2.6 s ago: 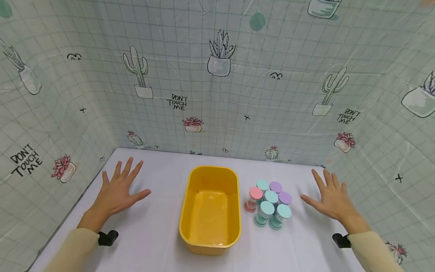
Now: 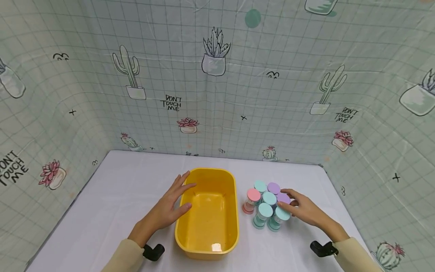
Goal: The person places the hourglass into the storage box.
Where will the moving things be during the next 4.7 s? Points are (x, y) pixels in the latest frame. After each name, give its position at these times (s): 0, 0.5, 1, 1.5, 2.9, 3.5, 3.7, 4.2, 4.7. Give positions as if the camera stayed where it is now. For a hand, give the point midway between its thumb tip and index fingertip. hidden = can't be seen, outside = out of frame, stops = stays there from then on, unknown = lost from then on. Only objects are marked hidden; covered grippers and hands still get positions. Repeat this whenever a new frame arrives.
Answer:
purple hourglass: (281, 201) (282, 200) (284, 200) (292, 195) (240, 156) (214, 172) (208, 178) (204, 186) (202, 191)
right hand: (279, 196) (279, 199) (282, 198) (292, 191) (240, 153) (213, 168) (208, 174) (203, 182) (201, 186)

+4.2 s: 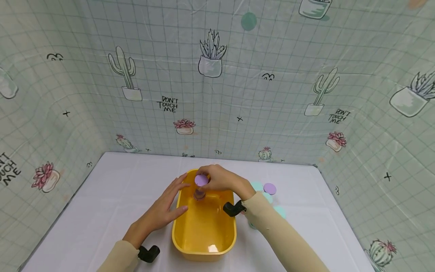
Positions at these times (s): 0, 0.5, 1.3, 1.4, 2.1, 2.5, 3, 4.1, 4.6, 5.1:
right hand: (200, 183) (198, 187) (197, 190) (196, 190) (196, 188) (196, 186) (206, 173) (293, 171) (280, 183) (271, 188)

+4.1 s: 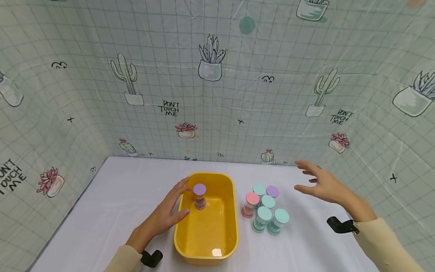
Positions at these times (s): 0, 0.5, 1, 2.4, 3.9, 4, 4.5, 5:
purple hourglass: (272, 193) (272, 193) (272, 193) (273, 194) (270, 164) (267, 163) (244, 161) (222, 166)
right hand: (295, 173) (283, 185) (273, 190) (271, 192) (273, 157) (270, 156) (246, 154) (222, 160)

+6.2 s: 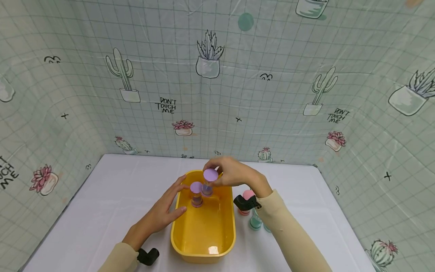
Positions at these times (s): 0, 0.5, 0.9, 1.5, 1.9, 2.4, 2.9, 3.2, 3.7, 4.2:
purple hourglass: (209, 182) (208, 185) (210, 191) (209, 197) stops
right hand: (209, 178) (208, 182) (209, 187) (210, 192) (212, 191) (212, 190) (215, 179) (235, 165) (264, 186) (272, 207)

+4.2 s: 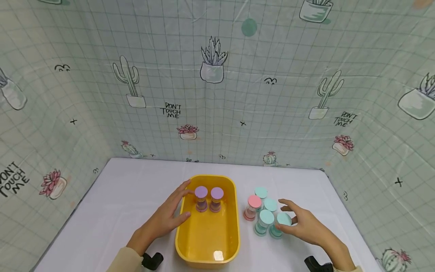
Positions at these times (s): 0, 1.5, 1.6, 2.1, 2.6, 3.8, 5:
teal hourglass: (280, 225) (281, 227) (282, 226) (298, 207) (278, 183) (207, 197) (200, 211)
right hand: (277, 212) (280, 221) (282, 220) (297, 199) (278, 176) (206, 193) (200, 209)

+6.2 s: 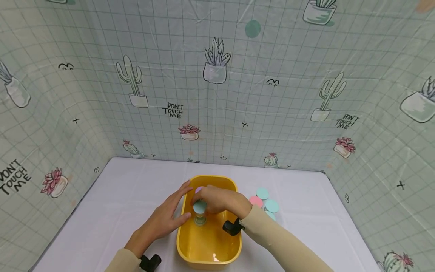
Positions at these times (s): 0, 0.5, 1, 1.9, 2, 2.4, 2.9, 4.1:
right hand: (200, 210) (200, 210) (202, 203) (255, 185) (261, 187) (277, 197) (280, 205) (270, 206)

